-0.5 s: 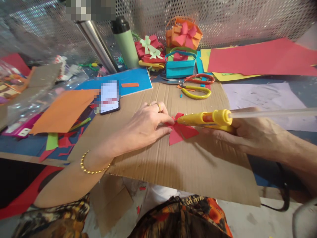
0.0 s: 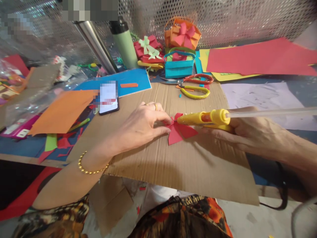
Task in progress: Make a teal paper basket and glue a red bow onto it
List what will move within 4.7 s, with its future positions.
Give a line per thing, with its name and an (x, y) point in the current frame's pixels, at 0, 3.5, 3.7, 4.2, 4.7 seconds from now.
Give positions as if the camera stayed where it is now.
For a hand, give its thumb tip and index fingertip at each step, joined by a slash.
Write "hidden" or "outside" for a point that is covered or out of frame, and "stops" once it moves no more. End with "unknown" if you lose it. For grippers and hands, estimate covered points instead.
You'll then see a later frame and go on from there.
yellow hot glue gun: (209, 119) (224, 98) (227, 91) (225, 93) (229, 91)
left hand: (168, 127)/(171, 126) (174, 133)/(166, 124) (179, 141)/(173, 137) (171, 136)/(168, 138) (172, 136)/(168, 137)
right hand: (213, 133)/(232, 136) (208, 109)/(232, 128) (208, 102)/(222, 119) (204, 105)/(229, 125) (206, 106)/(230, 124)

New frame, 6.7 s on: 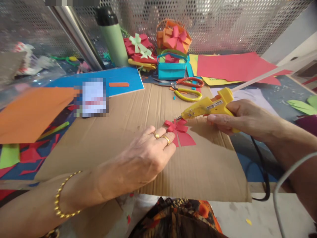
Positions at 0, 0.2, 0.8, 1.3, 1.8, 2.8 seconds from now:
right hand: (201, 117)/(220, 126) (202, 118)/(222, 128) (198, 116)/(217, 125) (202, 118)/(220, 125) (203, 118)/(221, 126) (206, 121)/(226, 131)

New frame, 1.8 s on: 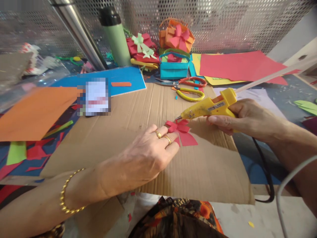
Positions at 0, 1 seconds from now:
right hand: (205, 118)/(223, 127) (208, 121)/(228, 131)

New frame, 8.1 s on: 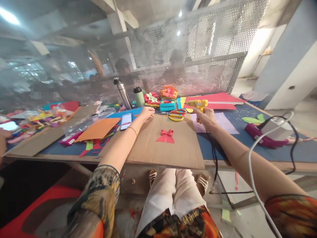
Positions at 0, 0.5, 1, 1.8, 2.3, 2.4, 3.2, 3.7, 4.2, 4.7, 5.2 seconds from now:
yellow hot glue gun: (199, 104) (198, 102) (198, 102) (190, 97) (184, 105) (186, 105) (181, 107) (183, 106) stops
right hand: (193, 108)/(196, 115) (192, 107)/(196, 115) (194, 107)/(198, 114) (186, 103)/(193, 112) (181, 109)/(189, 119) (180, 109)/(189, 120) (177, 111)/(186, 121) (178, 110)/(186, 120) (179, 111)/(187, 120) stops

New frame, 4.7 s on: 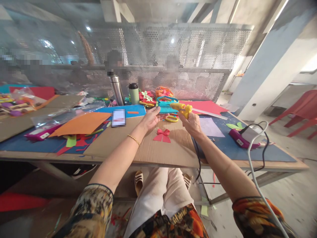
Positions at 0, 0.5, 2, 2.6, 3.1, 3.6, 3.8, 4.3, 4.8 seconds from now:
yellow hot glue gun: (183, 108) (184, 108) (185, 108) (183, 108) (185, 107) (202, 102) (201, 118) (205, 126) (205, 126)
teal paper basket: (166, 106) (167, 106) (166, 106) (166, 106) (166, 106) (162, 101) (161, 101) stops
left hand: (161, 107)/(163, 108) (160, 106)/(162, 108) (160, 105)/(162, 108) (162, 105)/(162, 109) (159, 105)/(161, 107) (154, 100)/(156, 103) (153, 100)/(155, 102) stops
right hand: (177, 112)/(183, 121) (178, 111)/(184, 119) (179, 111)/(186, 119) (178, 112)/(185, 120) (179, 111)/(185, 119) (200, 106)/(200, 108) (201, 121)/(202, 119) (174, 131)/(180, 136) (167, 130)/(167, 130)

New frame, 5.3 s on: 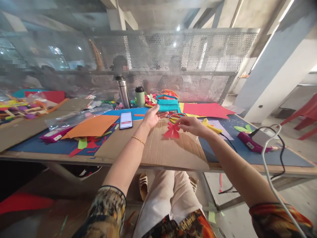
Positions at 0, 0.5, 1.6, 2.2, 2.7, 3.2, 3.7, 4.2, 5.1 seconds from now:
red paper bow: (172, 130) hidden (174, 112) (173, 109) (166, 110) (170, 111) (174, 113) (174, 113) (171, 111)
teal paper basket: (168, 104) (171, 107) (172, 107) (174, 108) (168, 109) (171, 109) (174, 110) (174, 110) (171, 109)
left hand: (160, 103)/(161, 106) (166, 107)/(166, 110) (167, 108)/(169, 111) (165, 107)/(167, 108) (159, 108)/(160, 109) (163, 110)/(164, 111) (167, 111)/(169, 112) (168, 112)/(169, 112) (163, 109)/(164, 110)

